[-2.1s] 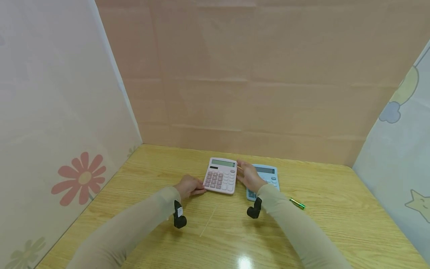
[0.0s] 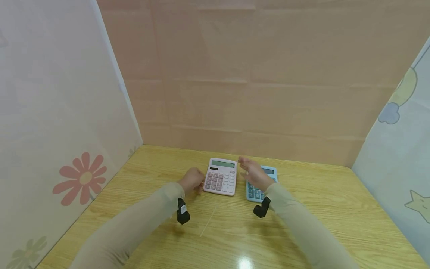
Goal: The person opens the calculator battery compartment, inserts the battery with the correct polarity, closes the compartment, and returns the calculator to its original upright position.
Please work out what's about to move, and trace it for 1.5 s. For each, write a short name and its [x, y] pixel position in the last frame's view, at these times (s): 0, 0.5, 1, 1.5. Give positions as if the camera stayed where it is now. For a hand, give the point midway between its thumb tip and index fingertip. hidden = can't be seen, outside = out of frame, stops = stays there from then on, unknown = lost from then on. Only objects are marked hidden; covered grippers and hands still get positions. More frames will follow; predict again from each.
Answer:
left hand: [206, 181] [218, 173] [233, 178] [243, 190]
right hand: [246, 160] [263, 150] [280, 155] [291, 164]

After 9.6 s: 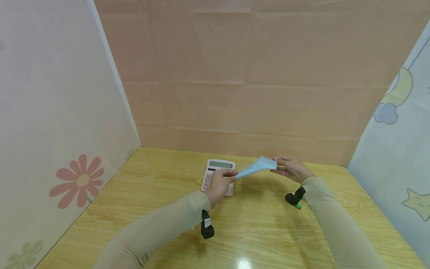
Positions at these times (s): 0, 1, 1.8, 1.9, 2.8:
light blue calculator: [257, 167] [255, 173] [254, 178] [254, 178] [256, 190]
small light blue battery cover: hidden [262, 169] [261, 174] [261, 174] [264, 186]
left hand: [241, 177] [238, 175] [238, 180] [238, 180] [240, 194]
right hand: [277, 160] [276, 165] [275, 170] [274, 171] [277, 182]

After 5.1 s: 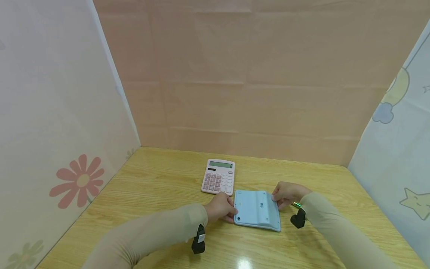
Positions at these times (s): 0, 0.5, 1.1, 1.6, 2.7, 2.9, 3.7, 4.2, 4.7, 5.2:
right hand: [277, 203] [277, 201] [277, 201] [277, 201] [267, 203] [266, 205] [265, 205] [266, 202] [266, 203] [268, 208]

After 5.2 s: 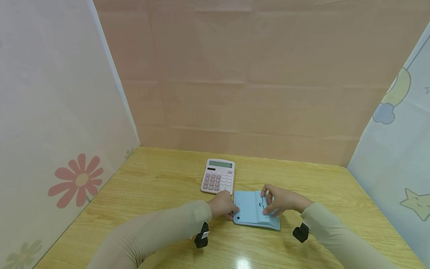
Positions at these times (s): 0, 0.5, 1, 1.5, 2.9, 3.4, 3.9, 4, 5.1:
small light blue battery cover: [265, 203] [265, 204] [265, 203] [266, 203] [272, 183] [278, 179] [282, 182] stops
right hand: [267, 208] [268, 209] [268, 209] [268, 208] [275, 187] [281, 182] [286, 185] stops

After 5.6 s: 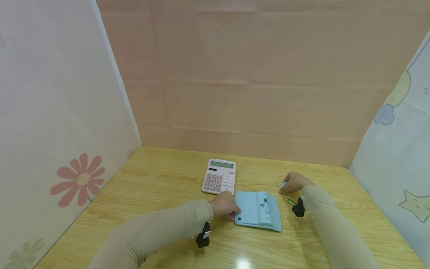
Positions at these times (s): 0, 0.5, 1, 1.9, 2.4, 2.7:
right hand: [288, 190] [288, 190] [288, 189] [293, 184] [293, 195] [293, 199]

